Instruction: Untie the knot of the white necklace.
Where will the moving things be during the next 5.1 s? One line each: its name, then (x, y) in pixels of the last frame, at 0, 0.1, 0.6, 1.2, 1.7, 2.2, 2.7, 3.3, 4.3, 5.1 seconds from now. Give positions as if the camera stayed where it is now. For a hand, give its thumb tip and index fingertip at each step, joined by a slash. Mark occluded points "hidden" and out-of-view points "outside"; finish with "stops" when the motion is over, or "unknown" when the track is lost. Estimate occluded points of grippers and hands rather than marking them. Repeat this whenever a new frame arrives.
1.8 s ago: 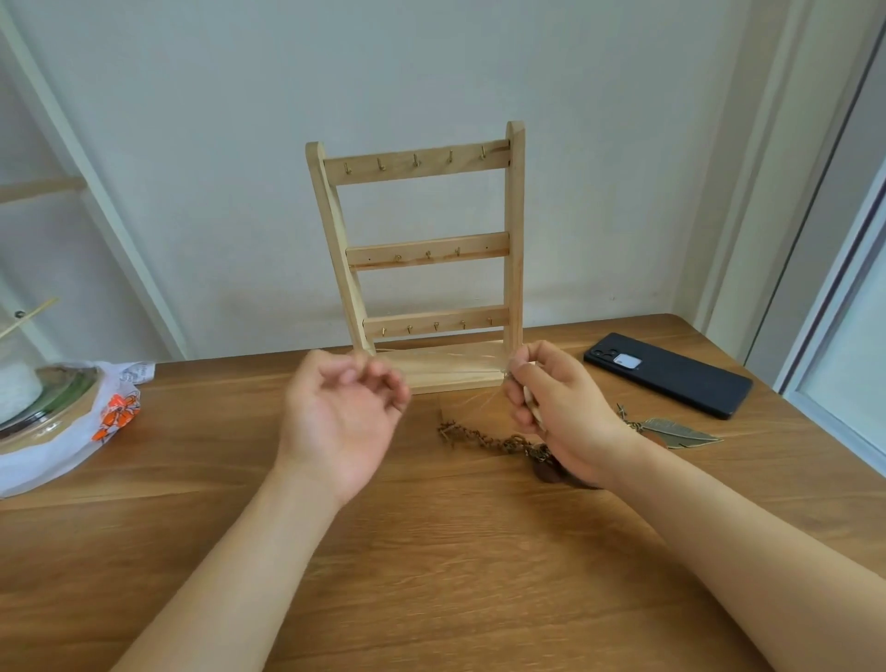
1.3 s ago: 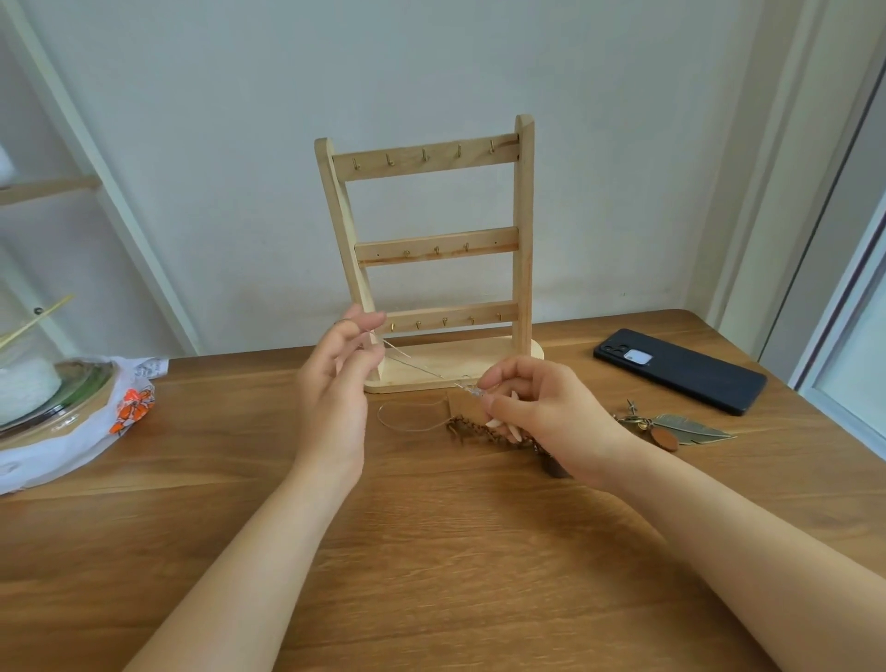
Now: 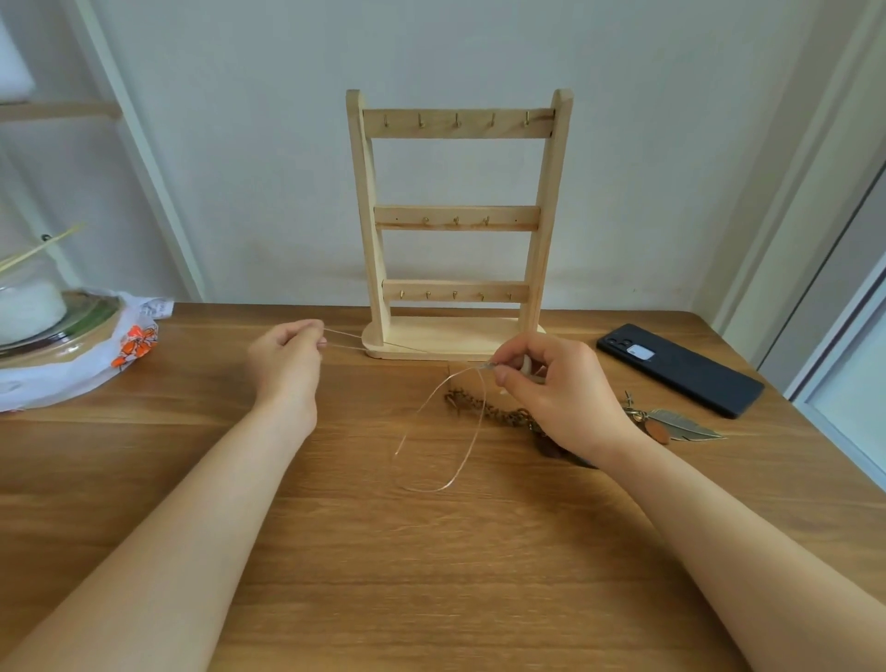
white necklace with thin chain: (478, 367) (479, 368) (491, 370) (477, 393) (475, 381) (472, 381) (470, 384) (477, 360) (471, 392) (466, 399)
left hand: (312, 331)/(321, 320) (309, 333)/(314, 319) (353, 348)/(360, 310) (465, 395)/(472, 392) (447, 367)/(456, 365) (462, 374)/(469, 370) (450, 388)/(462, 396) (349, 306)/(371, 339) (468, 383)/(467, 391) (464, 395)/(460, 411)
right hand: (500, 369)/(494, 361) (500, 369)/(491, 358) (506, 369)/(502, 367) (485, 388)/(474, 380) (493, 379)/(485, 374) (491, 379)/(481, 372) (490, 380)/(477, 370) (511, 364)/(497, 359) (480, 383)/(472, 380) (474, 388)/(460, 382)

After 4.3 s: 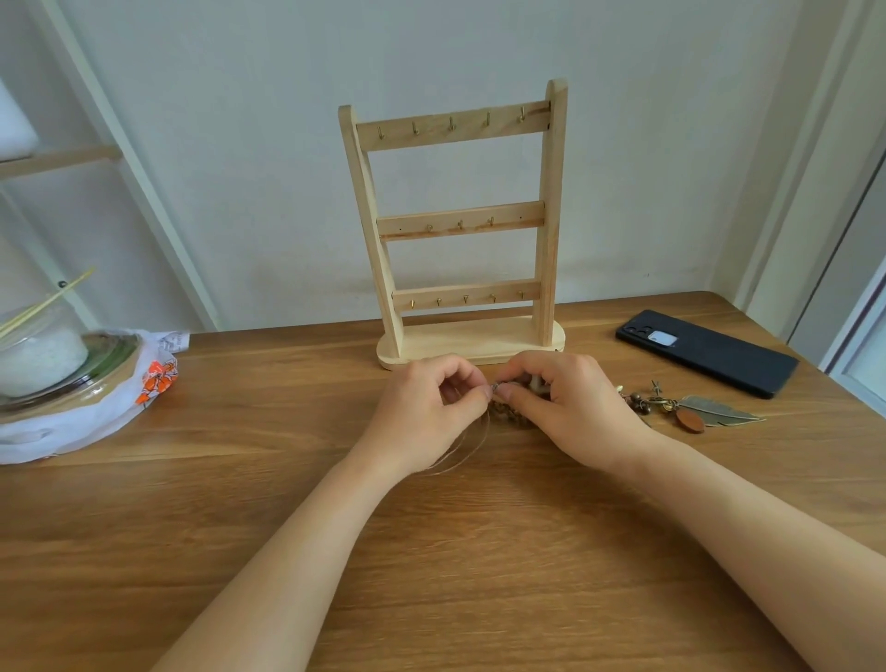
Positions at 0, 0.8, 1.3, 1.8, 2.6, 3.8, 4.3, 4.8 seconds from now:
white necklace with thin chain: (493, 396) (488, 404) (476, 399) (481, 411) (480, 408) (484, 401) (494, 361) (483, 373)
left hand: (488, 388)/(488, 396) (485, 400)/(483, 416) (464, 375)/(472, 392) (475, 407)/(476, 402) (465, 375)/(469, 390) (484, 373)/(487, 389) (317, 307)/(335, 306) (346, 333)/(338, 320)
right hand: (501, 386)/(492, 383) (495, 392)/(480, 387) (494, 392)/(486, 392) (493, 405)/(479, 399) (498, 401)/(488, 394) (506, 395)/(497, 392) (535, 369)/(525, 366) (516, 376)/(508, 366)

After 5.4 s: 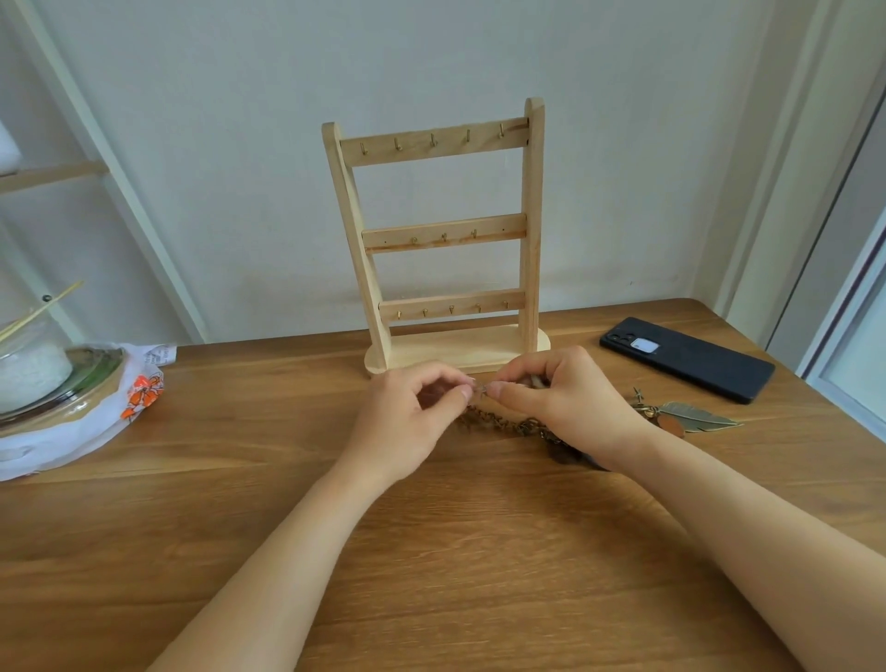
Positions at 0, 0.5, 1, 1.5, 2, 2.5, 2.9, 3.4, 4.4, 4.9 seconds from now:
white necklace with thin chain: (478, 389) (470, 376) (478, 358) (480, 378) (478, 405) (476, 361) (484, 386) (480, 388) (477, 398) (474, 391)
left hand: (467, 388)/(477, 388) (331, 335)/(372, 363) (396, 349)/(404, 360) (476, 384)/(482, 381) (470, 390)/(463, 417) (313, 333)/(316, 341) (363, 347)/(367, 335) (472, 390)/(480, 391) (472, 396)/(484, 381) (449, 378)/(453, 377)
right hand: (485, 384)/(484, 392) (500, 373)/(500, 384) (505, 365)/(495, 367) (488, 393)/(491, 393) (481, 417)/(487, 417) (525, 366)/(532, 367) (509, 377)/(510, 379) (485, 389)/(492, 399) (486, 392)/(482, 386) (489, 388)/(487, 388)

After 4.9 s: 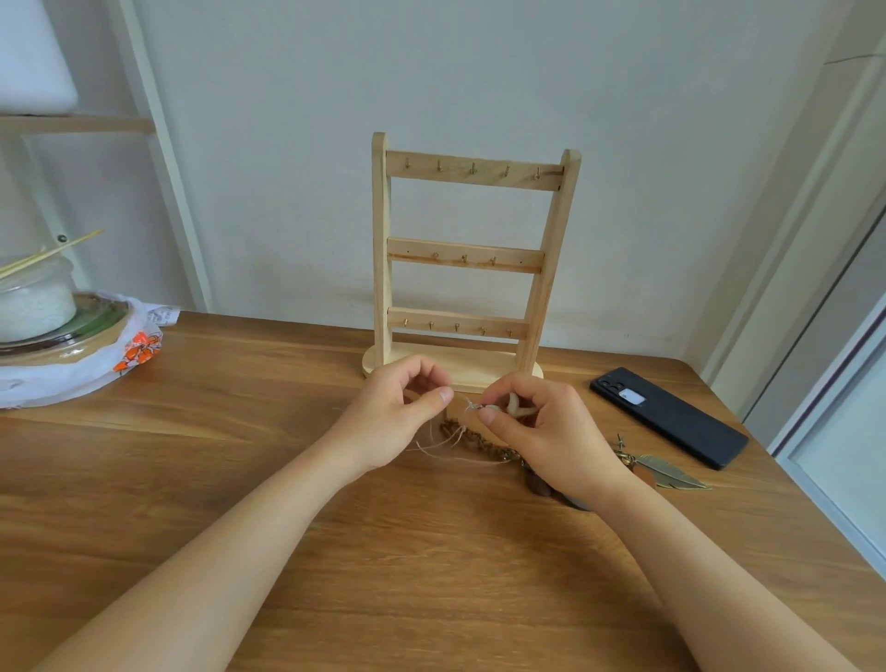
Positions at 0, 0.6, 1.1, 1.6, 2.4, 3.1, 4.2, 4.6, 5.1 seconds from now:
left hand: (446, 393)/(450, 392) (464, 417)/(466, 415) (454, 422)/(454, 427) (462, 406)/(460, 413) (453, 410)/(451, 421) (402, 354)/(390, 374) (464, 390)/(462, 410) (467, 404)/(469, 395) (459, 415)/(467, 420)
right hand: (483, 410)/(481, 410) (475, 416)/(475, 417) (470, 420)/(470, 424) (479, 403)/(472, 409) (488, 408)/(480, 416) (500, 406)/(493, 411) (492, 392)/(489, 394) stops

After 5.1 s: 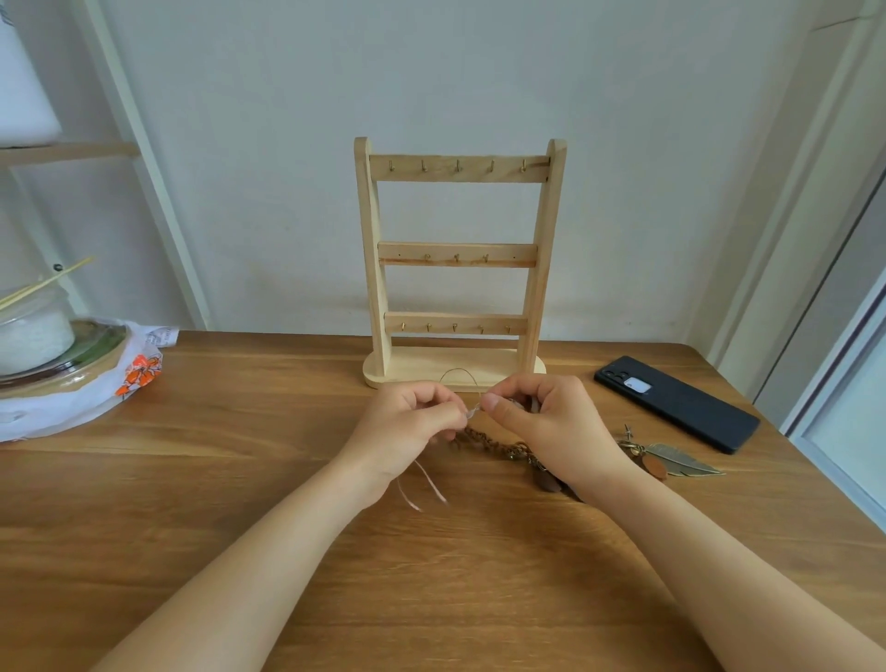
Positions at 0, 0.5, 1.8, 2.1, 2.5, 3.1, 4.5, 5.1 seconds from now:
white necklace with thin chain: (472, 413) (467, 417) (478, 406) (471, 409) (468, 411) (473, 436) (471, 383) (480, 386)
left hand: (461, 416)/(470, 420) (465, 415)/(469, 422) (470, 412)/(469, 408) (461, 417)/(463, 408) (459, 415)/(463, 410) (460, 406)/(469, 418) (344, 327)/(363, 322) (371, 346)/(387, 355)
right hand: (489, 395)/(485, 405) (480, 404)/(479, 413) (483, 406)/(478, 418) (483, 401)/(476, 417) (477, 411)/(475, 418) (478, 441)/(483, 447) (531, 380)/(521, 387) (522, 372)/(490, 381)

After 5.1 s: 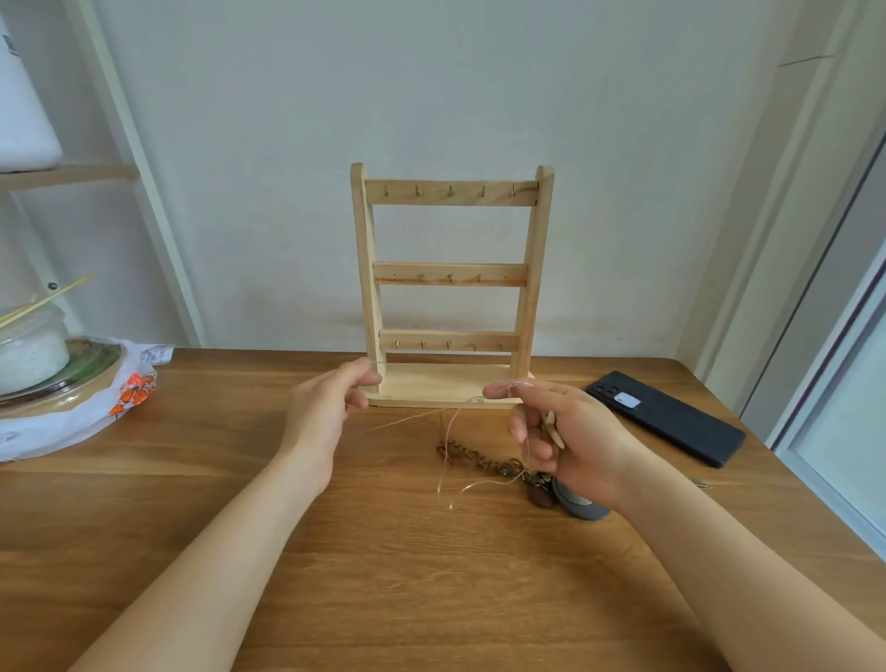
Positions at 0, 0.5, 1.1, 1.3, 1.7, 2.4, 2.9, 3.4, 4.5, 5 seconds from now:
white necklace with thin chain: (473, 403) (479, 412) (468, 426) (468, 429) (467, 430) (470, 423) (466, 426) (462, 442) (456, 444) (459, 433)
left hand: (366, 365)/(382, 373) (482, 426)/(485, 412) (459, 427)/(460, 436) (467, 443)/(455, 438) (461, 428)/(449, 425) (459, 409)/(458, 416) (462, 429)/(464, 425) (462, 438)/(459, 437) (455, 418)/(463, 436) (458, 427)/(460, 423)
right hand: (515, 389)/(484, 398) (482, 414)/(468, 434) (487, 420)/(485, 425) (482, 424)/(480, 428) (476, 433)/(477, 435) (483, 424)/(482, 420) (478, 425)/(472, 419) (473, 432)/(466, 428) stops

